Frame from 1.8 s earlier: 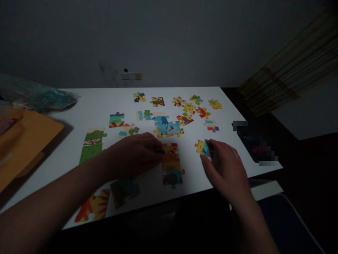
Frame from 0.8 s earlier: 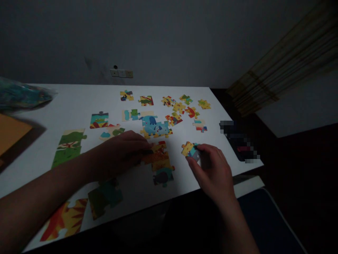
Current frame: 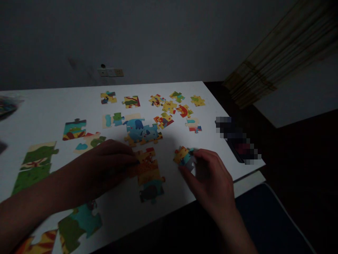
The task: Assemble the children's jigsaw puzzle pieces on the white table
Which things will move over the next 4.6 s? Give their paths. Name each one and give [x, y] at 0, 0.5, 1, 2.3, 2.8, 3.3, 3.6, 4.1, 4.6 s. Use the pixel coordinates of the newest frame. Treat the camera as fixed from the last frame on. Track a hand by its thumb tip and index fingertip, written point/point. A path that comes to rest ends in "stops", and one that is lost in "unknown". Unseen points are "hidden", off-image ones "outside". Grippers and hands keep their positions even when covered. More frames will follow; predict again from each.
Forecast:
yellow, turquoise and gray puzzle piece: [184, 157] [180, 160] [182, 163] [125, 206] [128, 203] [125, 203] [128, 201] [124, 202] [122, 199]
left hand: [126, 165]/[139, 164] [119, 165]/[137, 161] [119, 175]/[137, 163] [130, 179]/[130, 168] [132, 192]/[139, 186] [130, 190]/[128, 195] [133, 203]/[140, 191] [132, 202]/[133, 195] [125, 207]/[134, 194]
right hand: [184, 166]/[192, 154] [181, 168]/[184, 153] [181, 171]/[188, 152] [143, 189]/[142, 185] [147, 188]/[146, 181] [149, 197]/[138, 189] [153, 191]/[141, 184] [147, 195]/[140, 185] [144, 200]/[140, 188]

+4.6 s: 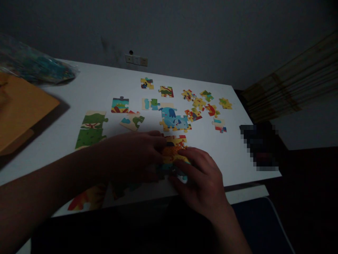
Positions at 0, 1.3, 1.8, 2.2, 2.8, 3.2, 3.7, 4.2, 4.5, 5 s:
yellow puzzle piece with red arc: [213, 111] [213, 111] [212, 108] [211, 111] [195, 142] [235, 94] [250, 100] [207, 121] stops
yellow and lime green puzzle piece: [226, 104] [226, 104] [226, 104] [226, 104] [226, 104] [226, 104] [226, 104] [226, 104] [219, 100] [215, 107]
right hand: [173, 175]/[174, 164] [200, 157]/[195, 148] [209, 112]/[213, 106] [211, 113]/[218, 99] [195, 138]/[191, 131] [243, 95]/[250, 89] [258, 98]/[262, 97] [224, 104]/[218, 102] [219, 103]/[224, 97] [212, 110]/[218, 100]

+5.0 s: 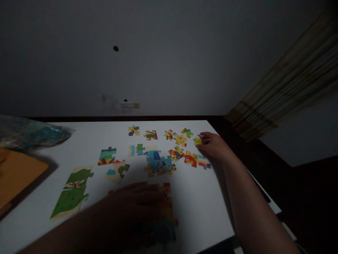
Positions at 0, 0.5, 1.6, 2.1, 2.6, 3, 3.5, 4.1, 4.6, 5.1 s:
left hand: [148, 240]/[175, 219] [147, 234]/[172, 217] [141, 234]/[164, 213] [142, 232]/[165, 211] [147, 234]/[170, 212] [148, 235]/[168, 212] [152, 236]/[169, 224] [147, 236]/[160, 241] [148, 237]/[159, 242] [148, 237]/[157, 243]
right hand: [196, 145]/[199, 135] [199, 149]/[195, 137] [195, 143]/[196, 132] [202, 136]/[197, 133] [193, 144]/[192, 138] [194, 144]/[194, 134] [198, 142]/[196, 135] [196, 142]/[196, 139] stops

